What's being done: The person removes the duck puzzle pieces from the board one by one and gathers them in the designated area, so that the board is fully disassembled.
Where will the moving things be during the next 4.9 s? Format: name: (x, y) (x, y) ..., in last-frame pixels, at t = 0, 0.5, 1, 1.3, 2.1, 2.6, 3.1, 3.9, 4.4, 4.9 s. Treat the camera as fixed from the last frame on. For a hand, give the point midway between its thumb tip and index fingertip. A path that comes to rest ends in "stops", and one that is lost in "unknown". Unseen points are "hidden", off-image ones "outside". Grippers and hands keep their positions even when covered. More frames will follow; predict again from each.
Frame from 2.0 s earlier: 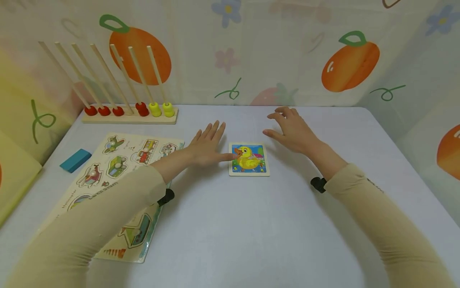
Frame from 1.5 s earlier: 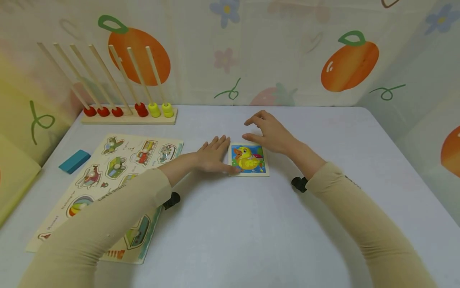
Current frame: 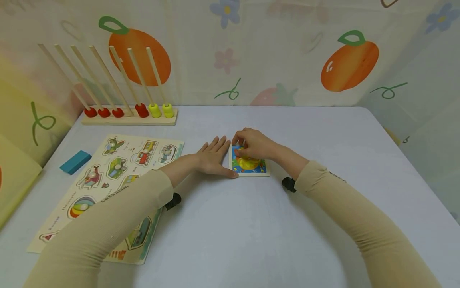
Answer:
blue puzzle piece with orange duck beak: (236, 150) (236, 150) (236, 150) (236, 150) (236, 148) (237, 147) (239, 144) (261, 132) (272, 129) (277, 130)
right hand: (230, 150) (230, 150) (230, 150) (229, 149) (230, 148) (230, 146) (233, 140) (255, 129) (267, 126) (272, 126)

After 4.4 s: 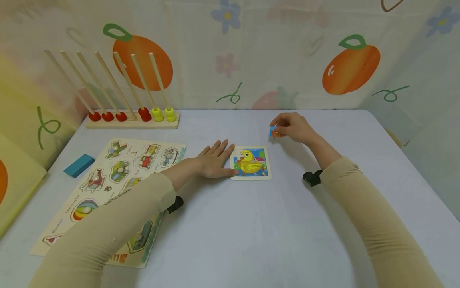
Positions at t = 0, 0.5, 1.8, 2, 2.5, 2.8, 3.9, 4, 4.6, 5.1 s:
blue puzzle piece with orange duck beak: (274, 132) (278, 133) (280, 137) stops
right hand: (269, 129) (273, 129) (276, 134) (276, 134) (277, 130) (276, 127) (257, 135) (255, 136) (244, 147) (242, 153)

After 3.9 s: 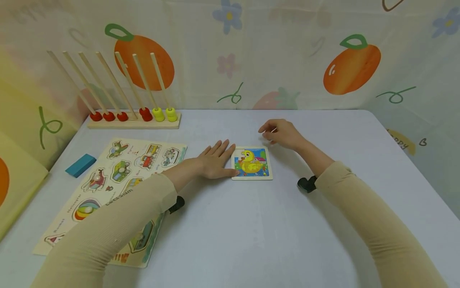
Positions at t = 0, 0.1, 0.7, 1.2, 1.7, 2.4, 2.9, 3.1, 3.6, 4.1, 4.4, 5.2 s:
right hand: (258, 134) (255, 136) (245, 146) (243, 152) (241, 155) (241, 156) (240, 157) (241, 156) (241, 154) (243, 152) stops

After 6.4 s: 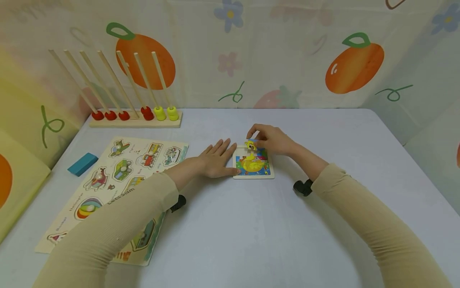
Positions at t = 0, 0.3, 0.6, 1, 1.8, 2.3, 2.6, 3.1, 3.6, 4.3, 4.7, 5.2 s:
puzzle piece with yellow duck head: (252, 146) (255, 141) (267, 131) (278, 128) (294, 131) (294, 137) stops
right hand: (247, 141) (251, 137) (262, 129) (273, 125) (289, 128) (289, 133) (289, 134) (291, 135) (291, 135) (292, 125) (288, 126) (276, 130)

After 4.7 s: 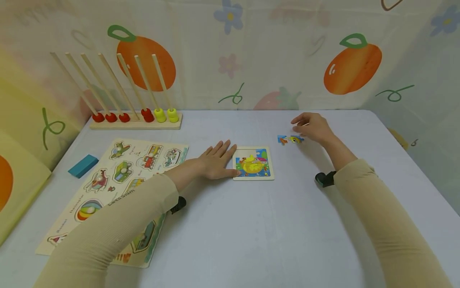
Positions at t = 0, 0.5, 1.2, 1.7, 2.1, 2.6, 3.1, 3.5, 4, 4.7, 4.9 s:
right hand: (288, 127) (276, 131) (261, 142) (254, 151) (253, 156) stops

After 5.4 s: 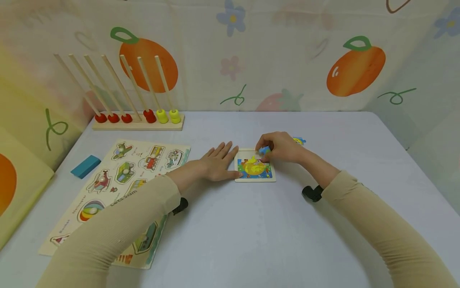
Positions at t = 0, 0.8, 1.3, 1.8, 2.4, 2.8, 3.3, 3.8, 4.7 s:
blue puzzle piece with green patch: (264, 150) (281, 132) (300, 129) (310, 133) (311, 140) stops
right hand: (254, 155) (272, 134) (292, 127) (302, 129) (303, 138) (305, 138) (305, 139) (300, 132) (255, 147)

